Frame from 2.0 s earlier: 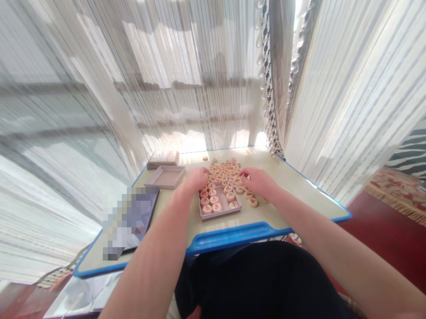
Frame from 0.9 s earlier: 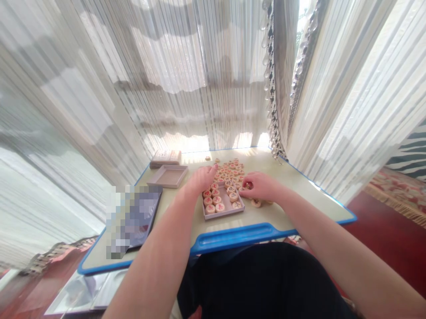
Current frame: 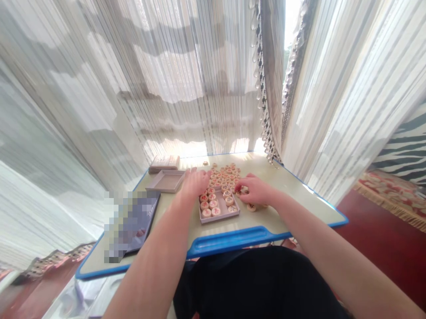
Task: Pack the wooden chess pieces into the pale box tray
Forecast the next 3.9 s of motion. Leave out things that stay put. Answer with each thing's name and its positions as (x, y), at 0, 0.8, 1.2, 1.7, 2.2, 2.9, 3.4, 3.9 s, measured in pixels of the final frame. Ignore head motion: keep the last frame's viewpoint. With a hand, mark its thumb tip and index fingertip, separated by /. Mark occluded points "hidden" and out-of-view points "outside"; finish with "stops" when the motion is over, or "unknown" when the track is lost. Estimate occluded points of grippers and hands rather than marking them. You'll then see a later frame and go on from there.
left hand: (205, 177)/(208, 176) (207, 179)/(210, 178) (210, 177)/(209, 181) (214, 175)/(210, 181) stops
right hand: (243, 196)/(236, 193) (243, 197)/(237, 190) (238, 194)/(236, 189) (236, 210)/(231, 207) (235, 211)/(231, 210) stops

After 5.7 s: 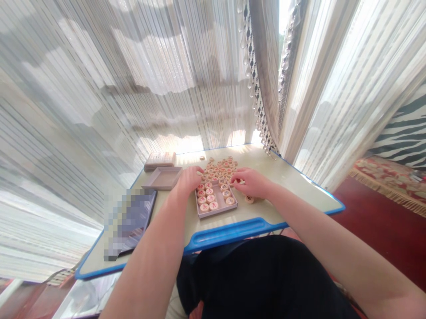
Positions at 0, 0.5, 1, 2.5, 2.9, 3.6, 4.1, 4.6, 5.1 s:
left hand: (195, 177)/(203, 173) (199, 176)/(202, 171) (200, 175)/(201, 172) (196, 174)/(202, 171) (196, 173)/(199, 169) (198, 170)/(200, 172) stops
right hand: (234, 184)/(232, 185) (233, 183)/(230, 180) (234, 182)/(230, 177) (235, 180)/(233, 178) (233, 174)/(235, 176) (212, 163)/(209, 161) (220, 164)/(218, 164) (217, 163)/(217, 162) (211, 157)/(212, 158)

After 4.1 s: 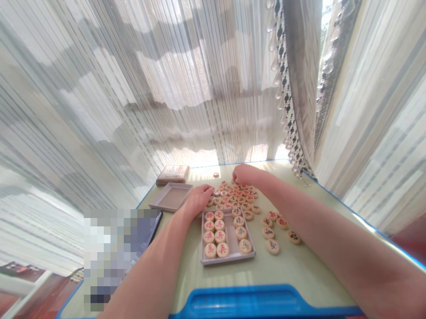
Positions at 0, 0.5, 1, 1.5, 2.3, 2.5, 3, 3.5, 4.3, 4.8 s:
round wooden chess piece: hidden hidden hidden (225, 196) (230, 213) (231, 211) (230, 213) stops
right hand: (237, 184)/(235, 184) (234, 183)/(234, 181) (226, 179)/(227, 178) (226, 202)/(224, 194) (228, 216)/(230, 210) (229, 213)/(230, 209) (229, 215)/(231, 211) (228, 220)/(235, 220) (231, 220)/(239, 224) (230, 219)/(232, 220)

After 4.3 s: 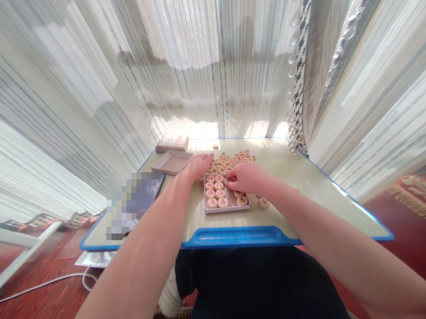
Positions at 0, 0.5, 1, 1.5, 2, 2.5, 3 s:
right hand: (227, 182)/(234, 187) (227, 181)/(227, 183) (227, 181)/(227, 182) (226, 180)/(226, 181) (245, 160)/(242, 158) (233, 166)/(232, 166) (233, 165)/(234, 163)

